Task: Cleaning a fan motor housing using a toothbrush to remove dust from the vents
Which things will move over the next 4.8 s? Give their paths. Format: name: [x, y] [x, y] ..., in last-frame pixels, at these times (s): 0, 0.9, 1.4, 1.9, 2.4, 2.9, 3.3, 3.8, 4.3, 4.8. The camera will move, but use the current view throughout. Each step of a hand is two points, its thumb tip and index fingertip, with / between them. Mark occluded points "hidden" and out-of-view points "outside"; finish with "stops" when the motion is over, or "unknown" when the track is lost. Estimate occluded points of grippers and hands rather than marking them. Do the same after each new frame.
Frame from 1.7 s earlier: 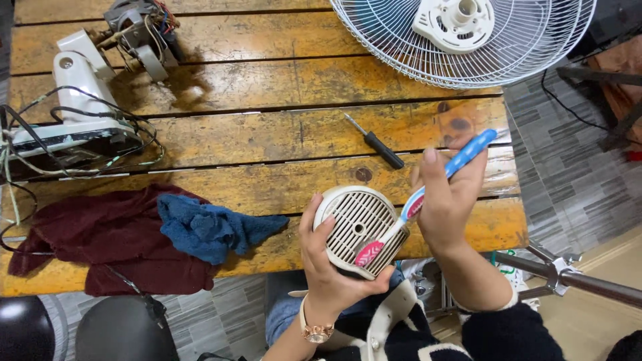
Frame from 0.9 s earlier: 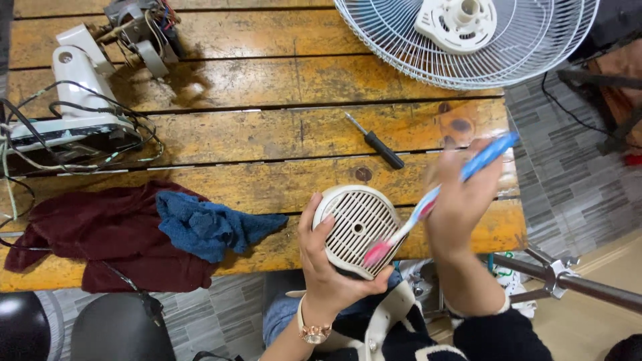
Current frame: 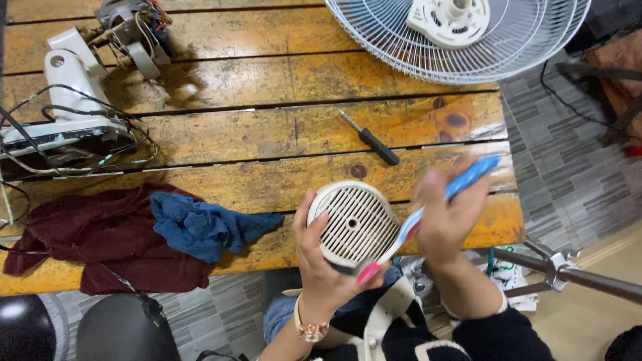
blue and pink toothbrush: [425, 214] [443, 200] [498, 166] [422, 176] [455, 155] [422, 208] [451, 175] [432, 184] [450, 161] [446, 157]
right hand: [430, 175]/[451, 169] [455, 160]/[476, 151] [513, 128]/[534, 126] [429, 129]/[448, 120] [467, 115]/[487, 111] [432, 166]/[457, 158] [455, 138]/[475, 133] [448, 135]/[465, 130] [465, 116]/[487, 110] [462, 110]/[484, 103]

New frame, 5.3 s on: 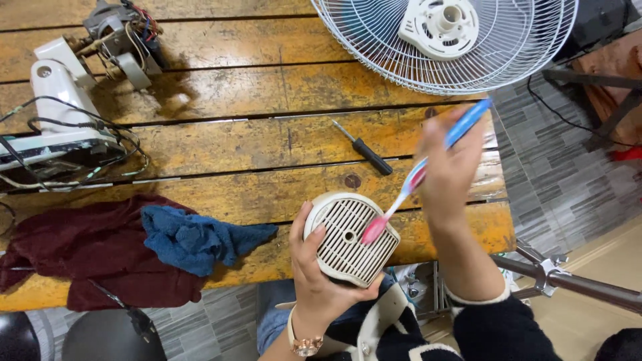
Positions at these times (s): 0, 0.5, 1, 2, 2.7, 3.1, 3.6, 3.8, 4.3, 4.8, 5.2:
blue and pink toothbrush: [423, 168] [429, 163] [491, 156] [443, 181] [417, 193] [437, 162] [428, 166] [418, 178] [450, 143] [449, 150] [404, 191]
right hand: [435, 122]/[455, 112] [441, 117]/[457, 111] [516, 107]/[540, 106] [447, 143]/[472, 142] [428, 141]/[453, 137] [444, 124]/[462, 124] [435, 124]/[455, 116] [431, 124]/[450, 122] [471, 99]/[495, 102] [453, 110]/[479, 98] [413, 140]/[434, 130]

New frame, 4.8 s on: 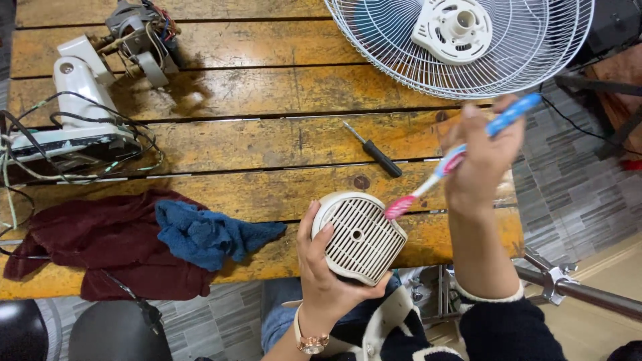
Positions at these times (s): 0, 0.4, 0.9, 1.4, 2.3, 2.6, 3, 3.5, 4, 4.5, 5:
white vented motor housing: [358, 237] [359, 234] [360, 234] [360, 236] [351, 265] [348, 279] [340, 274] [370, 253] [372, 240] stops
blue and pink toothbrush: [460, 154] [414, 194] [426, 197] [417, 199] [514, 229] [503, 222] [516, 195] [508, 248] [443, 180] [412, 205] [413, 206]
left hand: [388, 271]/[333, 227] [390, 268]/[334, 223] [392, 269]/[333, 223] [393, 269]/[333, 223] [401, 328]/[341, 326] [392, 336]/[336, 339] [373, 310]/[338, 348] [403, 301]/[330, 237] [407, 280]/[339, 230] [407, 278]/[341, 229] [406, 272]/[342, 229]
right hand: [466, 115]/[493, 105] [425, 143]/[447, 134] [441, 149]/[467, 146] [431, 151]/[453, 146] [580, 207]/[546, 203] [557, 195]/[534, 204] [563, 205]/[547, 211] [556, 202]/[558, 189] [473, 124]/[494, 121] [435, 136]/[458, 135] [437, 140]/[463, 138]

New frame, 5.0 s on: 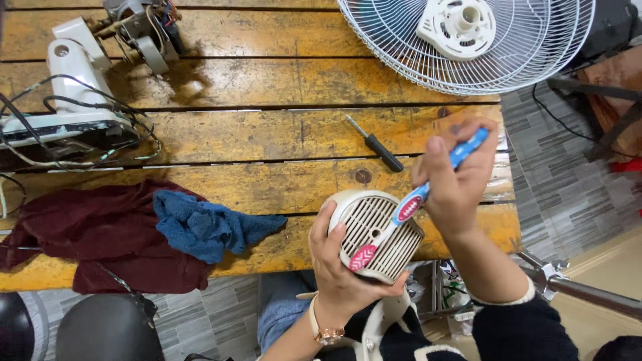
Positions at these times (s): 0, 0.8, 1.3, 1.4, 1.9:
blue and pink toothbrush: [417, 199] [464, 186] [420, 198] [443, 178] [458, 169]
right hand: [442, 132]/[469, 129] [496, 121]/[519, 120] [443, 138]/[466, 135] [459, 126]/[481, 127] [489, 116]/[505, 122]

